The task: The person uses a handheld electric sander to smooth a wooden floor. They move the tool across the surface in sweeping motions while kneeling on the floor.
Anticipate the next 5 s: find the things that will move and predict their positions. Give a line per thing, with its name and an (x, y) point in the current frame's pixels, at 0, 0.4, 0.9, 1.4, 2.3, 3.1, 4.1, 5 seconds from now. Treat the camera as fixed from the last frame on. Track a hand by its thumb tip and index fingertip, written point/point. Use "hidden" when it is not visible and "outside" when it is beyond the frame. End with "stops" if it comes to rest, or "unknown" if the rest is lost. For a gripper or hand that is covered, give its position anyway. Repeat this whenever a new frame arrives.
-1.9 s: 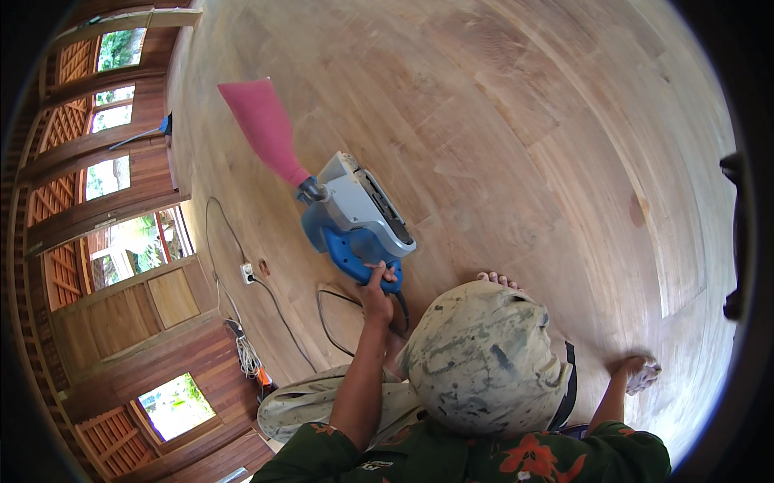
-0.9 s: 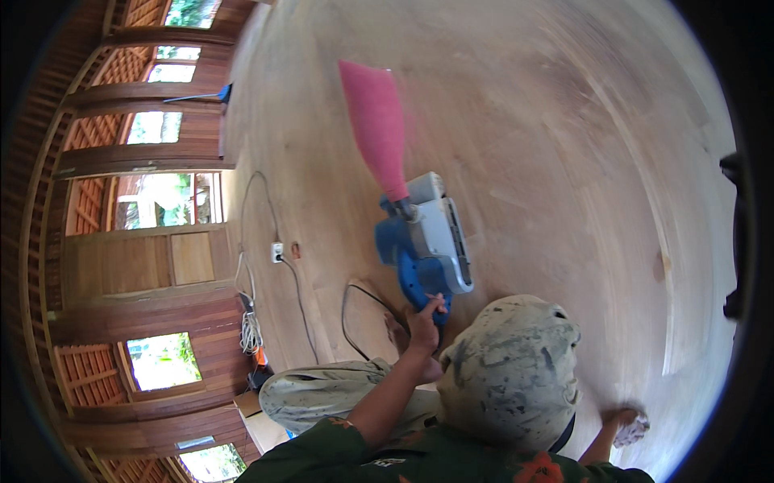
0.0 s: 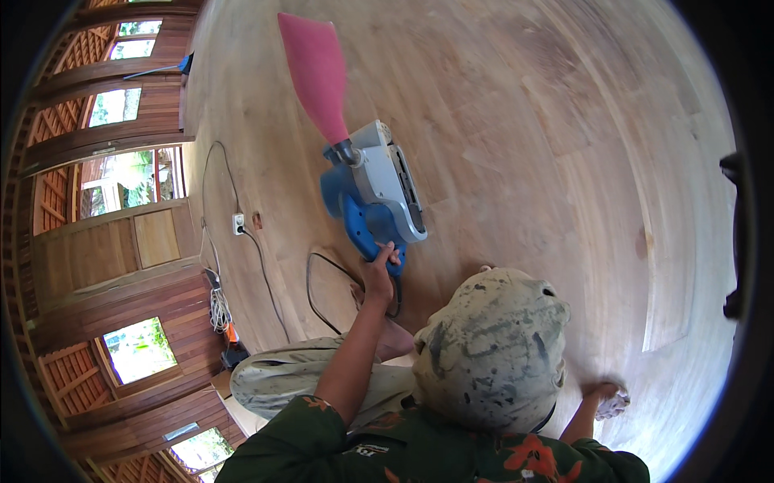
blue belt sander with pink dust bag: (371, 193) (373, 181) (370, 170) (382, 202) (409, 189) (414, 186) (404, 181) (390, 194)
left hand: (390, 244)/(385, 251) (388, 225)/(384, 233) (390, 205)/(386, 215) (408, 253)/(401, 259) (442, 251)/(439, 254) (448, 247)/(445, 251) (424, 239)/(422, 243) (414, 248)/(408, 253)

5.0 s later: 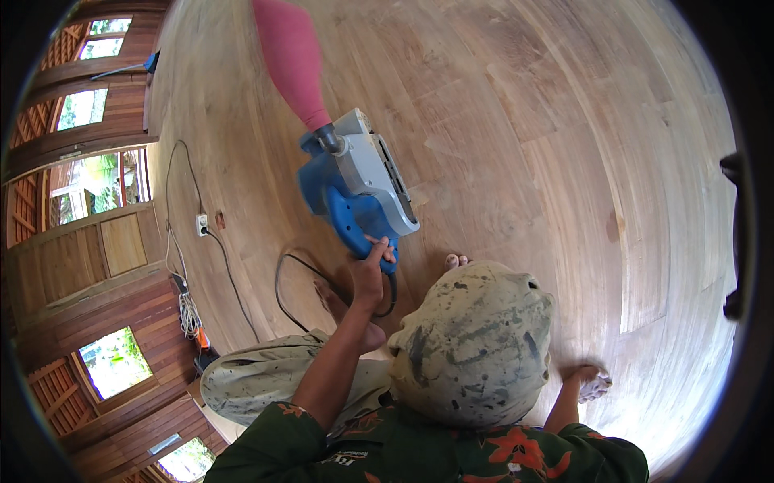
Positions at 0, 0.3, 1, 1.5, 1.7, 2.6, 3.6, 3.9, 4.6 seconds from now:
blue belt sander with pink dust bag: (357, 184) (373, 176) (392, 149) (388, 151) (379, 154) (349, 169) (357, 199) (366, 205) (358, 152)
left hand: (384, 240)/(377, 245) (399, 234)/(393, 240) (422, 212)/(418, 219) (417, 208)/(415, 215) (408, 207)/(406, 214) (368, 212)/(363, 220) (378, 253)/(371, 255) (386, 260)/(379, 264) (376, 194)/(374, 206)

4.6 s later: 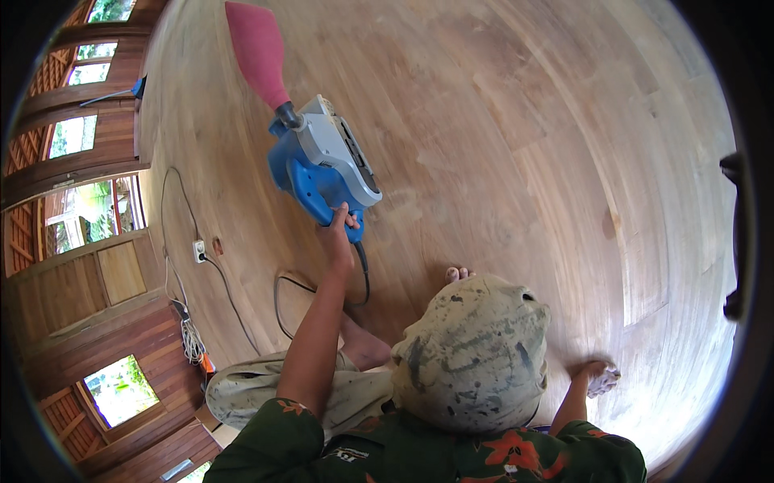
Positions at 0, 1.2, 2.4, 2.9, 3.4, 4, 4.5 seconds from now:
blue belt sander with pink dust bag: (322, 163) (323, 142) (303, 101) (285, 79) (279, 85) (293, 113) (321, 143)
left hand: (344, 203)/(343, 216) (346, 170)/(346, 178) (321, 111)/(322, 120) (295, 79)/(296, 87) (298, 90)/(300, 97) (311, 127)/(313, 130) (351, 174)/(352, 172)
right hand: (617, 367)/(619, 376) (498, 177)/(509, 153) (488, 194)/(497, 172) (488, 200)/(498, 172) (419, 185)/(436, 161) (363, 226)/(371, 202) (340, 208)/(348, 189)

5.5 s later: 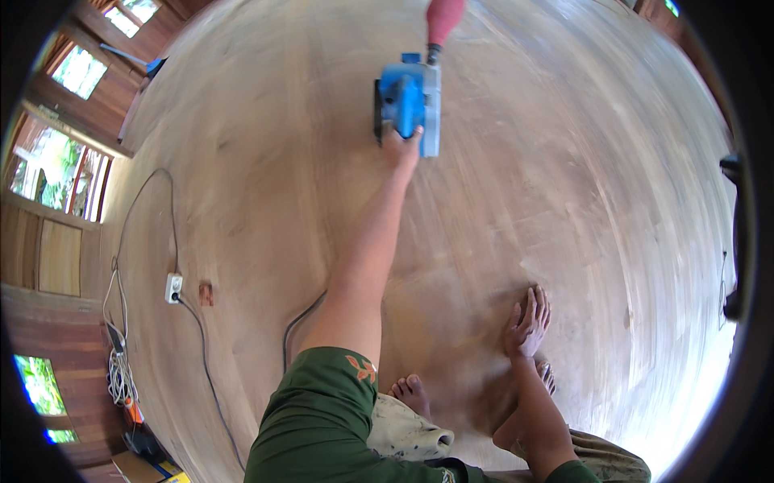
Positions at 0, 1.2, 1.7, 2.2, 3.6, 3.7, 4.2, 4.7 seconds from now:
blue belt sander with pink dust bag: (408, 103) (282, 160) (301, 261) (359, 294) (463, 280) (473, 285) (487, 293) (507, 303)
black sander power cord: (294, 324) (294, 324) (294, 324) (294, 324) (294, 324) (294, 324) (294, 324) (439, 424)
left hand: (421, 128)/(407, 136) (281, 186)/(276, 198) (311, 301)/(306, 308) (380, 346)/(372, 348) (476, 336)/(468, 339) (483, 346)/(476, 346) (491, 375)/(495, 354) (453, 432)/(485, 406)
right hand: (520, 307)/(533, 290) (520, 308)/(531, 289) (519, 304)/(529, 287) (517, 302)/(528, 286) (493, 369)/(513, 346) (509, 375)/(533, 357) (514, 384)/(536, 367) (497, 339)/(519, 323)

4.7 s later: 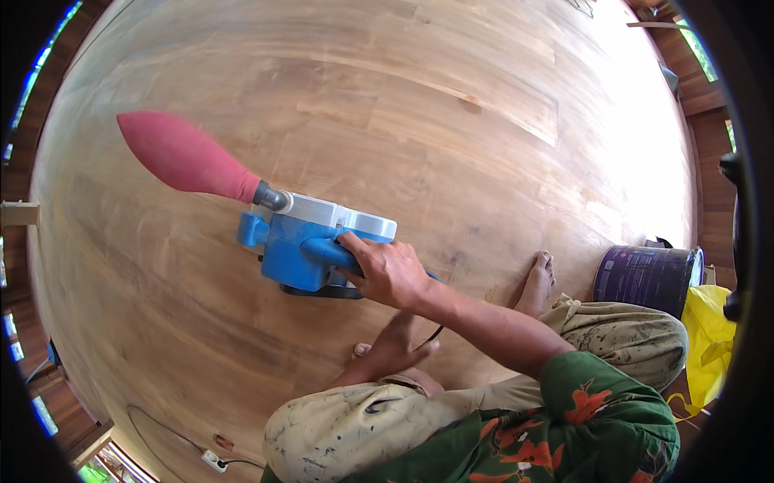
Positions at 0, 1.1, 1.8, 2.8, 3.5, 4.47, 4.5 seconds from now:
blue belt sander with pink dust bag: (317, 245) (461, 168) (263, 103) (498, 90) (391, 30) (517, 112) (520, 114)
black sander power cord: (434, 334) (476, 316) (370, 242) (571, 219) (522, 190) (569, 203) (570, 206)
left hand: (427, 346)/(425, 305) (431, 355)/(434, 342) (341, 382)/(331, 370) (428, 338)/(425, 330) (440, 329)/(440, 321) (414, 325)/(413, 313) (415, 329)/(414, 317)
right hand: (343, 275)/(346, 245) (509, 202)/(510, 185) (280, 102)/(284, 92) (533, 114)/(529, 98) (416, 37)/(413, 29) (560, 134)/(554, 117) (561, 136)/(555, 119)

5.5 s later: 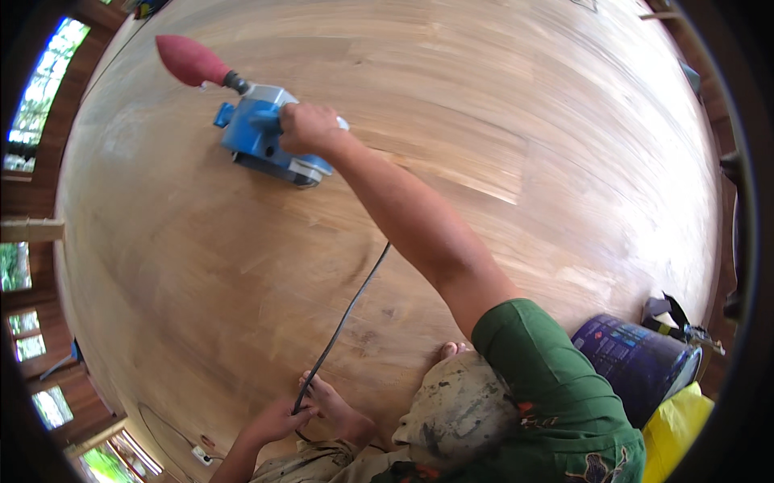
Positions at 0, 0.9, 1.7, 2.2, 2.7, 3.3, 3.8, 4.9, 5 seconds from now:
blue belt sander with pink dust bag: (269, 133) (526, 203) (217, 189) (194, 200) (300, 218) (430, 279) (235, 208) (405, 246) (422, 251)
black sander power cord: (345, 314) (483, 360) (382, 363) (333, 358) (356, 358) (416, 397) (364, 364) (408, 379) (411, 380)
left hand: (315, 412)/(319, 417) (333, 417)/(352, 404) (314, 442)/(328, 427) (302, 460)/(310, 450) (237, 412)/(248, 412) (286, 407)/(294, 407) (286, 428)/(291, 426) (293, 394)/(304, 395) (295, 394)/(306, 395)
right hand: (291, 138)/(292, 131) (567, 237)/(571, 211) (235, 191)/(242, 177) (206, 198)/(212, 183) (342, 227)/(344, 205) (478, 309)/(479, 284) (257, 212)/(266, 185) (460, 278)/(462, 258) (481, 290)/(479, 269)

